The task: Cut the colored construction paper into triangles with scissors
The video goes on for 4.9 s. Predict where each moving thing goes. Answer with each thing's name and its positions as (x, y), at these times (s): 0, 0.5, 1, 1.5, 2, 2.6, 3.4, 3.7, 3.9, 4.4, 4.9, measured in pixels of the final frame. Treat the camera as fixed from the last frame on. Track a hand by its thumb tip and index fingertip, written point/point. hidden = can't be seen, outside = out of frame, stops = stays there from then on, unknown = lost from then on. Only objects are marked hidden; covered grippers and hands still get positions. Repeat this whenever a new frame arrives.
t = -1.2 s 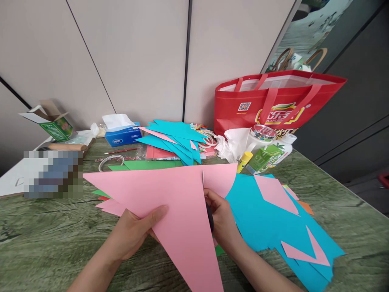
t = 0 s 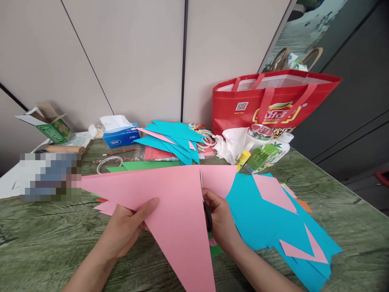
black-handled scissors: (206, 208) (208, 207) (208, 207) (209, 206) (208, 203) (195, 210) (212, 183) (218, 181) (215, 188) (206, 195) (204, 198)
folded pink paper triangle: (168, 207) (172, 210) (173, 210) (173, 210) (172, 209) (156, 149) (170, 132) stops
pink paper strip: (218, 178) (221, 181) (221, 181) (221, 181) (222, 182) (251, 200) stops
folded green paper sheet: (146, 165) (146, 165) (146, 165) (146, 165) (146, 165) (146, 165) (171, 188) (167, 186) (164, 185) (152, 175) (164, 183)
left hand: (160, 201)/(160, 195) (163, 204)/(166, 202) (164, 204)/(166, 197) (162, 205)/(166, 201) (161, 203)/(164, 198) (151, 150)/(151, 147) (142, 188)/(156, 183) unknown
right hand: (190, 208)/(190, 200) (191, 207)/(194, 197) (190, 207)/(194, 195) (191, 207)/(193, 195) (194, 202)/(196, 199) (189, 206)/(192, 187) (216, 195)/(208, 174) (218, 190)/(214, 172) (208, 186)/(211, 174) (191, 196)/(199, 191) (194, 196)/(198, 187)

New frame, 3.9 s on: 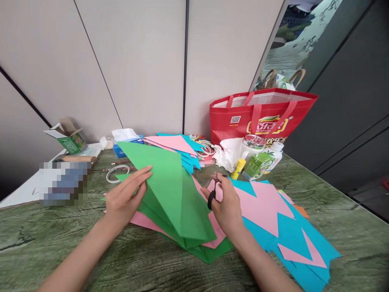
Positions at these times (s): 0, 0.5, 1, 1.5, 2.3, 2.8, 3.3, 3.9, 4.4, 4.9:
black-handled scissors: (214, 191) (205, 198) (204, 202) (206, 202) (188, 227) (189, 221) stops
folded green paper sheet: (169, 185) (159, 175) (167, 184) (165, 177) (124, 146) (142, 144) (145, 147) stops
left hand: (144, 186)/(153, 176) (142, 184)/(118, 163) (163, 198)/(160, 198) (168, 201)/(165, 201) (158, 185)/(144, 195) (171, 183)/(161, 193) (173, 184)/(162, 193) (174, 185)/(162, 192) (174, 185)/(160, 196) (173, 185)/(161, 196)
right hand: (207, 190)/(210, 179) (192, 198)/(200, 195) (195, 200)/(199, 192) (197, 199)/(201, 190) (171, 239)/(173, 217) (179, 230)/(175, 216) stops

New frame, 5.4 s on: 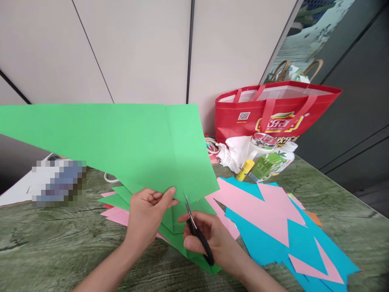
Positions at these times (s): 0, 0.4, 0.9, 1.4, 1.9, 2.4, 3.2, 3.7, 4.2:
folded green paper sheet: (144, 148) (143, 149) (143, 149) (143, 148) (143, 148) (156, 164) (169, 172) (169, 171) hidden
left hand: (175, 189)/(162, 201) (175, 188)/(163, 201) (175, 189)/(162, 201) (175, 190)/(161, 202) (176, 190)/(163, 202) (183, 196)/(170, 212) (180, 193)/(161, 204) (179, 193)/(160, 204) unknown
right hand: (184, 243)/(179, 225) (182, 243)/(180, 226) (182, 243)/(182, 230) (179, 246)/(183, 231) (179, 241)/(183, 232) (180, 243)/(185, 226) (181, 238)/(184, 230) (180, 234)/(184, 232) (180, 237)/(183, 233)

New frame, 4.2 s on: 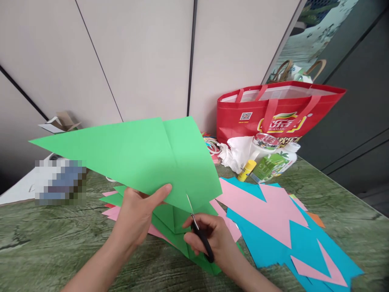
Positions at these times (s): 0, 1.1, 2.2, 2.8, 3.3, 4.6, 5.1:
black-handled scissors: (198, 229) (197, 229) (198, 227) (197, 226) (196, 228) (204, 231) (205, 232)
folded green paper sheet: hidden (152, 157) (152, 157) (151, 157) (151, 157) (159, 163) (159, 163)
right hand: (182, 237)/(184, 233) (184, 237)/(191, 227) (183, 238)/(191, 232) (182, 237)/(202, 224) (183, 236)/(190, 203) (182, 240)/(189, 222) (183, 233)/(188, 220)

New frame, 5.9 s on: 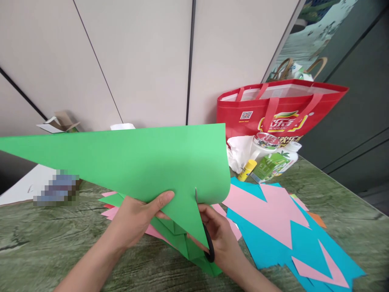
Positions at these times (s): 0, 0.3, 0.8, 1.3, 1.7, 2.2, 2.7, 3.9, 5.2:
black-handled scissors: (205, 232) (206, 232) (205, 230) (198, 193) (201, 194) (200, 193) (200, 192) (205, 191) (209, 188)
folded green paper sheet: (158, 165) (158, 165) (158, 166) (160, 170) (163, 172) (163, 172) (166, 172) (166, 176) (175, 185)
left hand: (174, 192)/(173, 179) (175, 192)/(174, 184) (177, 193)/(174, 183) (178, 196)/(176, 182) (182, 198)/(176, 178) (181, 198)/(176, 178) (170, 192)/(169, 170) (172, 191)/(165, 171) (178, 198)/(174, 180)
right hand: (184, 241)/(190, 217) (184, 241)/(189, 217) (185, 239)/(190, 221) (185, 236)/(192, 216) (187, 234)/(195, 212) (187, 233)/(193, 215) (187, 227)/(193, 214) (190, 226)/(195, 209) (193, 223)/(199, 205)

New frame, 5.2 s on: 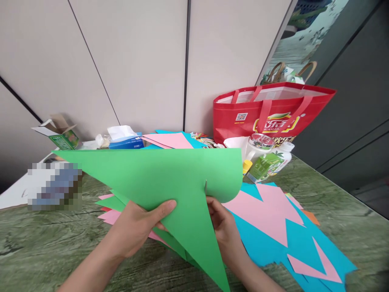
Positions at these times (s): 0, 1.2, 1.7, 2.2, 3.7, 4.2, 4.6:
black-handled scissors: (205, 188) (205, 188) (199, 227) (202, 233) (203, 229) stops
folded green paper sheet: (172, 187) (171, 187) (164, 201) (166, 208) (167, 210) (168, 209) (167, 216)
left hand: (175, 199)/(171, 181) (176, 201)/(174, 185) (151, 203)/(150, 183) (159, 216)/(159, 199) (158, 217)/(156, 194) (153, 211)/(153, 193) (154, 217)/(154, 197)
right hand: (190, 224)/(196, 205) (190, 220)/(197, 209) (183, 231)/(186, 218) (186, 230)/(189, 212) (184, 230)/(191, 219) (186, 227)/(191, 216) (188, 228)/(192, 209)

